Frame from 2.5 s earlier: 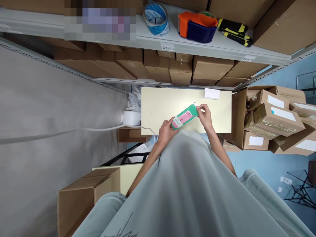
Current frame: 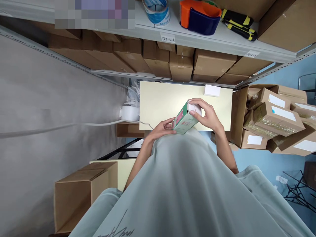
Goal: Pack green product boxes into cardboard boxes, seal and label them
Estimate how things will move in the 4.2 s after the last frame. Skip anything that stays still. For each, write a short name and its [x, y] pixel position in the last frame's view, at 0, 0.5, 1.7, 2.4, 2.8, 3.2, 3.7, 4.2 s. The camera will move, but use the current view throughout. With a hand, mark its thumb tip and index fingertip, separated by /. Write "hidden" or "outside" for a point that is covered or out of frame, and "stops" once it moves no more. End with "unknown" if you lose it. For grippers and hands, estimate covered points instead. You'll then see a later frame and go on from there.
green product box with pink picture: [187, 117] [188, 119] [193, 122] [190, 122] [185, 113] [184, 111] [186, 111] [188, 111]
left hand: [176, 133]/[177, 118] [179, 134]/[180, 119] [180, 136]/[181, 122] [179, 136]/[179, 123] [175, 128]/[183, 126] [175, 123]/[181, 121] [179, 122]/[178, 113] [177, 122]/[181, 116]
right hand: [190, 112]/[187, 104] [195, 112]/[188, 104] [202, 120]/[199, 115] [196, 120]/[191, 109] [199, 100]/[192, 90] [188, 101]/[187, 96] [189, 102]/[191, 95] [197, 102]/[193, 97]

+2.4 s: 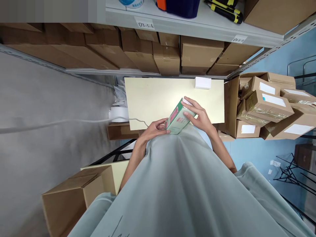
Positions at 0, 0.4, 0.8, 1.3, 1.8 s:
green product box with pink picture: [180, 117] [174, 107] [173, 106] [176, 105] [177, 106]
left hand: [170, 132]/[170, 119] [164, 125]/[175, 122] [164, 120]/[172, 116] [169, 118]/[168, 109] [167, 118]/[172, 111]
right hand: [184, 113]/[179, 102] [187, 93]/[180, 83] [176, 94]/[175, 90] [178, 95]/[180, 88] [186, 95]/[181, 91]

